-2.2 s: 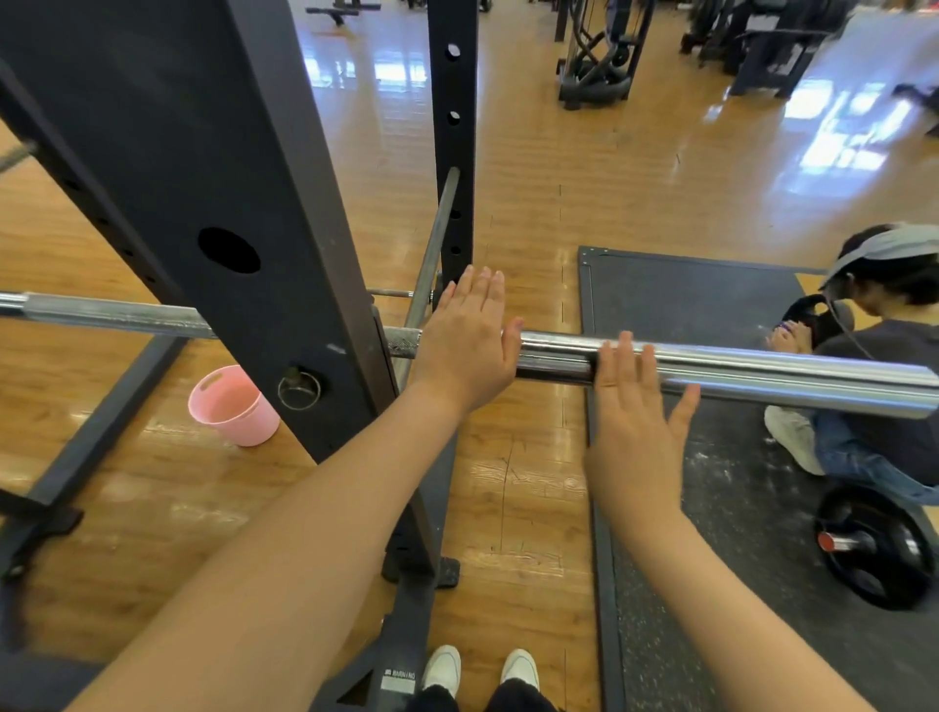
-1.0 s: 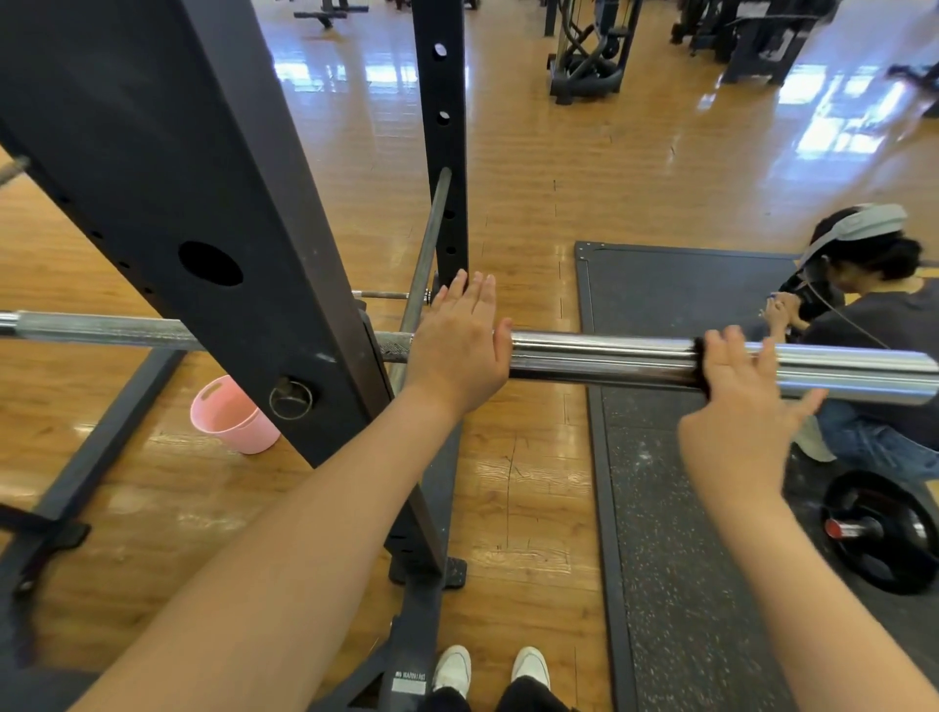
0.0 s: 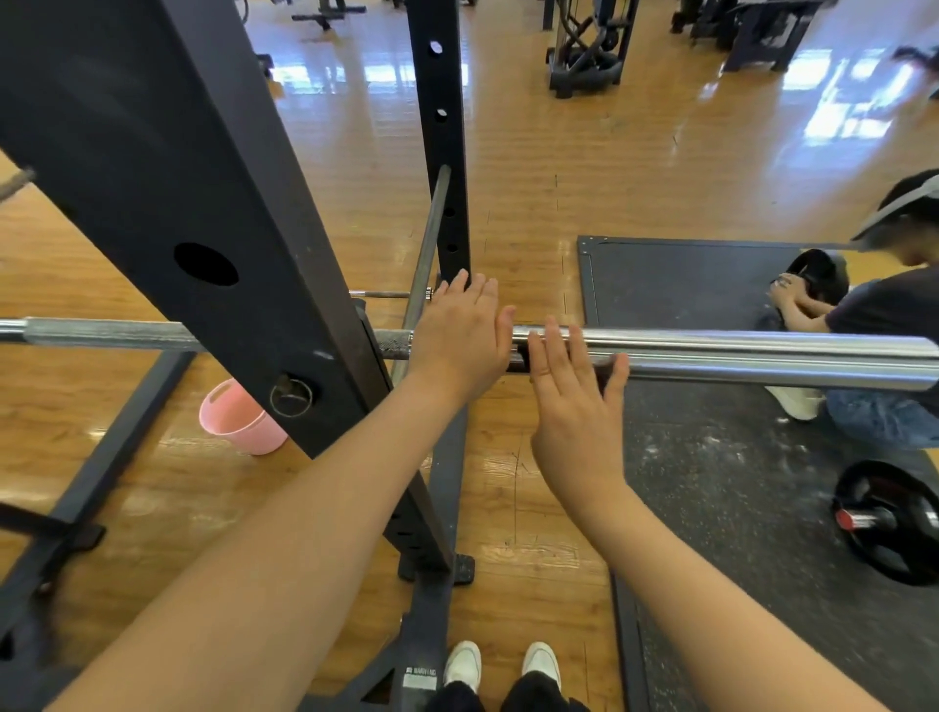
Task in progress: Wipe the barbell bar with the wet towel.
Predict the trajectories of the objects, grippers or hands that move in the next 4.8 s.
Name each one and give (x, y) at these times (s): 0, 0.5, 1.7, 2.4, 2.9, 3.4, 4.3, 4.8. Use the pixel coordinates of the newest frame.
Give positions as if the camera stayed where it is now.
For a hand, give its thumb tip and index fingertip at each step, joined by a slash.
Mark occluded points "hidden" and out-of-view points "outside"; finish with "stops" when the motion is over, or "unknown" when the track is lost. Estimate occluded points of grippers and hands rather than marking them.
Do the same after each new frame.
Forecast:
dark blue towel: (527, 357) (570, 358) (594, 353) (557, 334) (598, 376) (591, 384) (598, 379) (528, 334)
left hand: (509, 304)/(489, 274) (502, 307)/(489, 278) (498, 289)/(489, 296) (507, 359)/(467, 293) (474, 353)/(463, 266) (478, 359)/(464, 270) (475, 367)/(467, 273) (480, 387)/(466, 269)
right hand: (569, 402)/(547, 329) (615, 418)/(593, 330) (634, 397)/(618, 313) (569, 357)/(562, 288) (501, 348)/(491, 280) (494, 355)/(489, 288) (499, 350)/(492, 281) (551, 364)/(537, 283)

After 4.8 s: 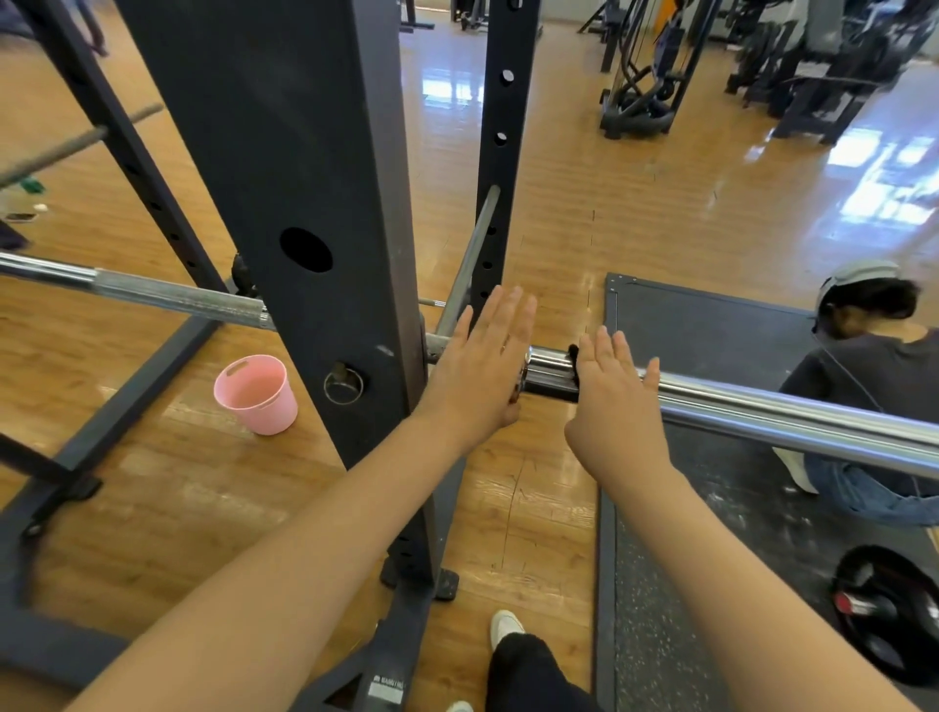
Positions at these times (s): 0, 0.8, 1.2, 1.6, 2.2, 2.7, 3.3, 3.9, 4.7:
dark blue towel: (574, 363) (610, 396) (605, 410) (604, 391) (564, 370) (557, 356) (580, 371) (584, 396) (527, 377)
left hand: (516, 406)/(525, 291) (498, 387)/(520, 291) (496, 393)/(511, 321) (501, 383)/(520, 295) (518, 393)/(522, 291) (511, 393)/(523, 293) (496, 378)/(516, 320) (497, 383)/(533, 303) (494, 381)/(502, 309)
right hand: (591, 396)/(591, 315) (573, 427)/(565, 354) (567, 442)/(555, 368) (569, 418)/(557, 353) (584, 406)/(580, 325) (570, 380)/(560, 317) (597, 399)/(591, 319) (552, 414)/(549, 349) (556, 419)/(556, 348)

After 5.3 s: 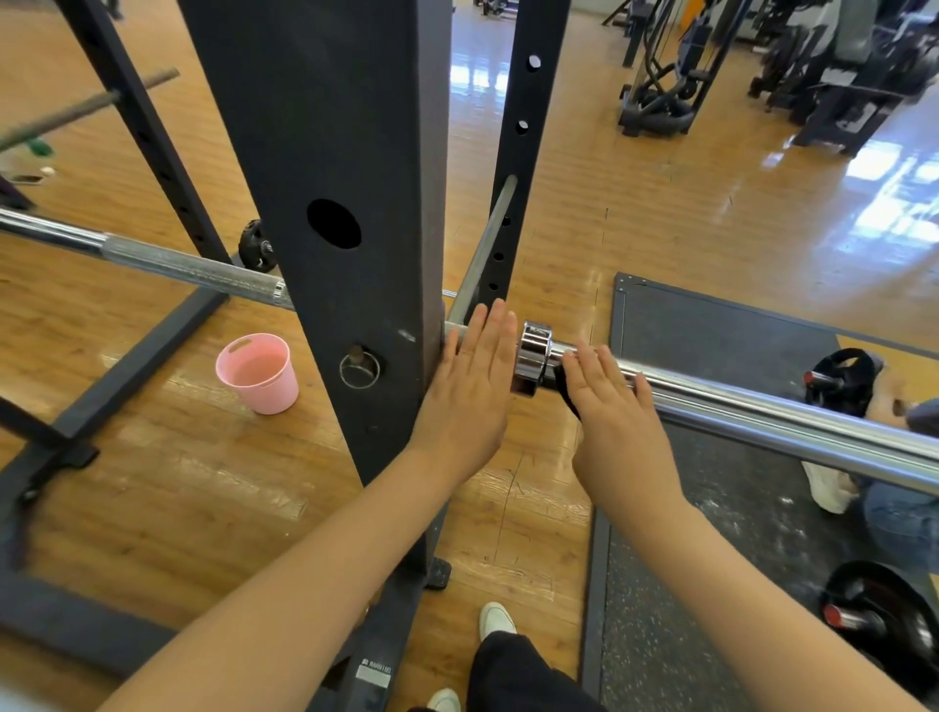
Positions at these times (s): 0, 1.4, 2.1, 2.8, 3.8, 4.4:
dark blue towel: (565, 388) (521, 379) (537, 385) (584, 368) (524, 396) (543, 347)
left hand: (490, 395)/(502, 307) (489, 428)/(478, 335) (486, 427)/(478, 334) (552, 406)/(537, 263) (488, 378)/(486, 309) (490, 394)/(485, 313)
right hand: (600, 420)/(575, 340) (541, 385)/(513, 335) (565, 415)/(545, 349) (611, 375)/(595, 314) (543, 402)/(526, 330) (571, 351)/(555, 295)

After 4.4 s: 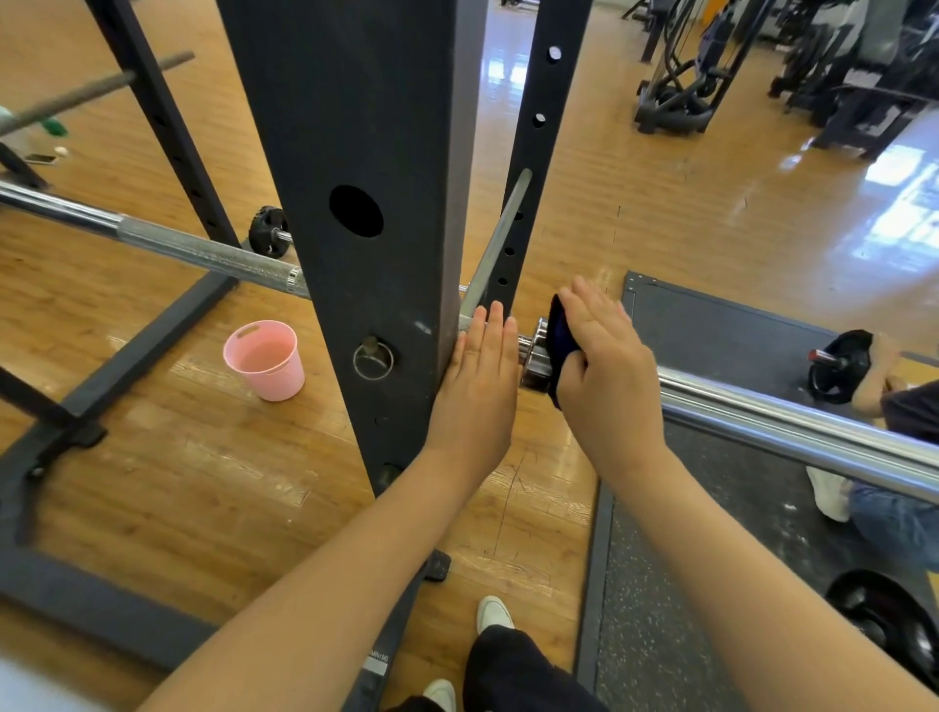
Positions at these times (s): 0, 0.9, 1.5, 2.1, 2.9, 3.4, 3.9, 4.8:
dark blue towel: (559, 345) (546, 405) (565, 407) (585, 372) (536, 361) (497, 347) (497, 375) (605, 370)
left hand: (502, 390)/(501, 308) (500, 383)/(505, 305) (524, 409)/(532, 326) (539, 373)/(558, 277) (493, 447)/(473, 357) (491, 430)/(473, 348) (494, 417)/(477, 345) (522, 429)/(529, 321)
right hand: (588, 350)/(574, 293) (572, 405)/(554, 358) (589, 397)/(563, 360) (610, 354)/(597, 310) (549, 328)/(522, 307) (505, 360)/(492, 348) (526, 395)/(489, 368) (612, 370)/(609, 329)

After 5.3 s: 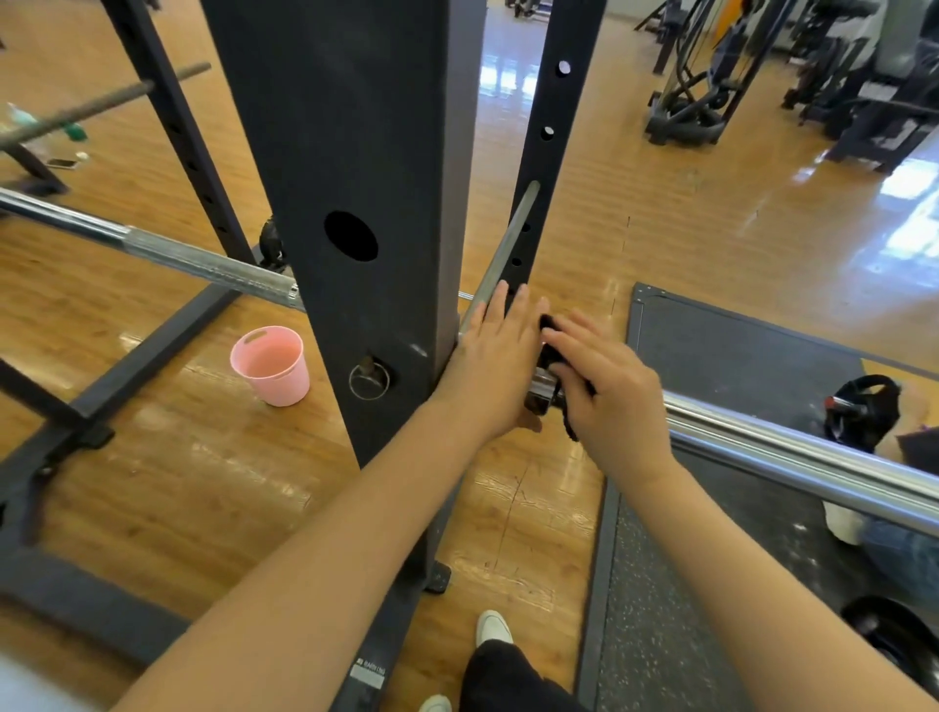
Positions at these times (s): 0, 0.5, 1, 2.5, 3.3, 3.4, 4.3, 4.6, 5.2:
dark blue towel: (555, 367) (524, 369) hidden (644, 396) (772, 427) (700, 398) (645, 408) (611, 383) (521, 366)
left hand: (536, 398)/(535, 282) (487, 453)/(482, 357) (498, 443)/(486, 359) (601, 448)/(614, 368) (594, 458)/(606, 373) (593, 453)/(611, 369) (531, 413)/(555, 332) (584, 428)/(580, 291) (500, 454)/(474, 374)
right hand: (560, 361)/(548, 329) (544, 400)/(518, 380) (498, 362)/(492, 363) (656, 407)/(644, 383) (791, 442)/(778, 415) (709, 422)/(696, 394) (651, 425)/(647, 396) (616, 401)/(619, 367) (538, 379)/(522, 353)

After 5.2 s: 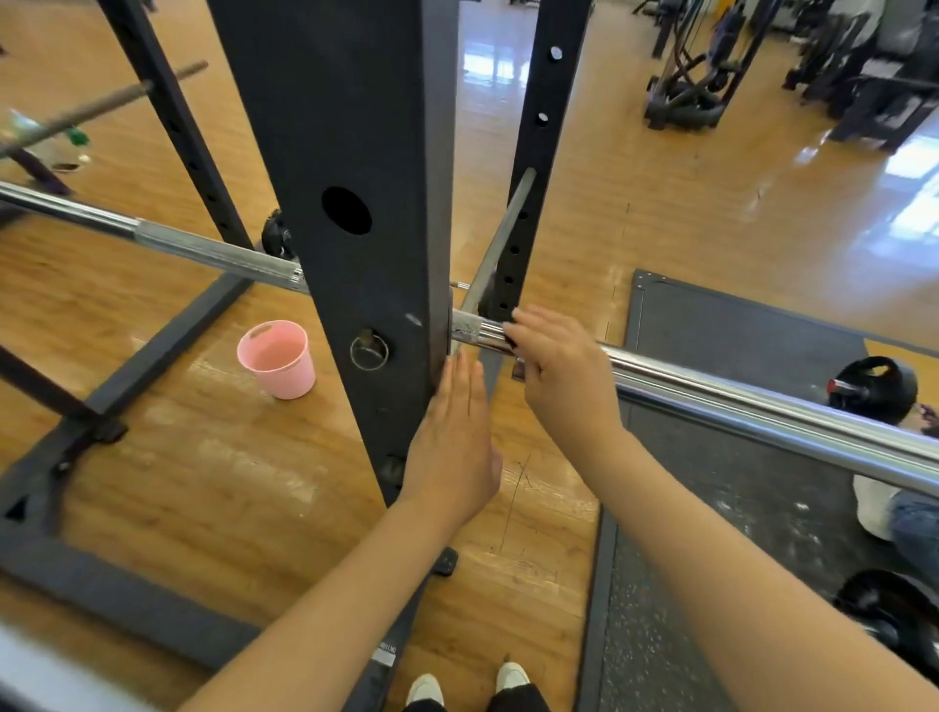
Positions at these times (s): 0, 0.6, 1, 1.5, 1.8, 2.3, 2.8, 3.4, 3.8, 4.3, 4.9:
dark blue towel: (512, 338) (454, 380) (336, 443) (235, 365) (158, 269) (86, 206) (107, 215) (99, 209) (86, 214) (108, 235) (132, 224)
left hand: (494, 423)/(467, 346) (383, 448)/(359, 383) (348, 453)/(312, 395) (251, 388)/(227, 335) (179, 316)/(168, 273) (53, 261)/(58, 218) outside outside outside outside outside
right hand: (528, 350)/(512, 325) (478, 411)/(452, 393) (357, 463)/(331, 446) (246, 383)/(232, 357) (165, 281)/(161, 264) (101, 229)/(84, 202) (111, 234)/(102, 208) (91, 229)/(101, 209) (66, 219)/(104, 212) (113, 235)/(118, 208) (128, 239)/(139, 213)

